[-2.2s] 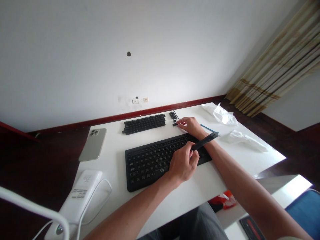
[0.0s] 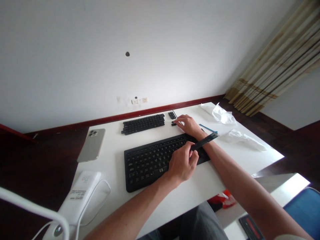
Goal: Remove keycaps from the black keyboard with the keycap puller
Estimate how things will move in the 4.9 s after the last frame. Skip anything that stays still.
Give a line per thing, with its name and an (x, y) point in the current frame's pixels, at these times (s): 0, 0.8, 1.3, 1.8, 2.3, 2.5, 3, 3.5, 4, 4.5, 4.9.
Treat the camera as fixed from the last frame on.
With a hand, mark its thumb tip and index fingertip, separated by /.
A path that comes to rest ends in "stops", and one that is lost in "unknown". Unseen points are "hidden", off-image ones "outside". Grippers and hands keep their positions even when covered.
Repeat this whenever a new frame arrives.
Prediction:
black keycap puller with brush end: (203, 141) (204, 141) (204, 141) (203, 141) (203, 141) (204, 141) (204, 141) (202, 140) (208, 146) (248, 163) (238, 164)
left hand: (196, 151)/(198, 148) (195, 150)/(198, 148) (195, 150)/(197, 148) (195, 150)/(197, 148) (196, 151)/(197, 148) (196, 151)/(197, 148) (196, 150)/(197, 147) (194, 150)/(196, 147) (196, 153)/(203, 144) (200, 163)/(203, 150) (200, 164)/(203, 153)
right hand: (176, 122)/(173, 123) (177, 122)/(173, 122) (180, 120)/(177, 121) (180, 122)/(177, 122) (179, 121)/(174, 122) (179, 121)/(175, 122) (180, 126)/(176, 127) (182, 124)/(177, 125) (203, 151)/(196, 144) (234, 160)/(231, 155) (224, 161)/(220, 156)

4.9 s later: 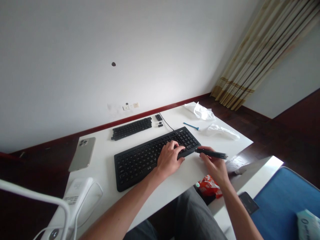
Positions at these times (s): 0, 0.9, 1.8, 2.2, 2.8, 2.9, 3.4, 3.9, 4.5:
black keycap puller with brush end: (211, 153) (200, 143) (197, 134) (193, 132) (202, 131) (209, 132) (192, 107) (196, 110) (190, 114)
left hand: (183, 158)/(185, 148) (183, 158)/(185, 150) (184, 158)/(187, 149) (184, 158)/(187, 148) (185, 155)/(187, 148) (184, 151)/(187, 149) (200, 169)/(203, 159) (198, 173)/(203, 161) (185, 137)/(180, 121)
right hand: (200, 152)/(199, 148) (191, 145)/(187, 148) (188, 141)/(187, 147) (186, 141)/(186, 146) (192, 139)/(192, 144) (197, 136)/(195, 141) (183, 112)/(181, 115) (186, 112)/(184, 115) (180, 116)/(181, 117)

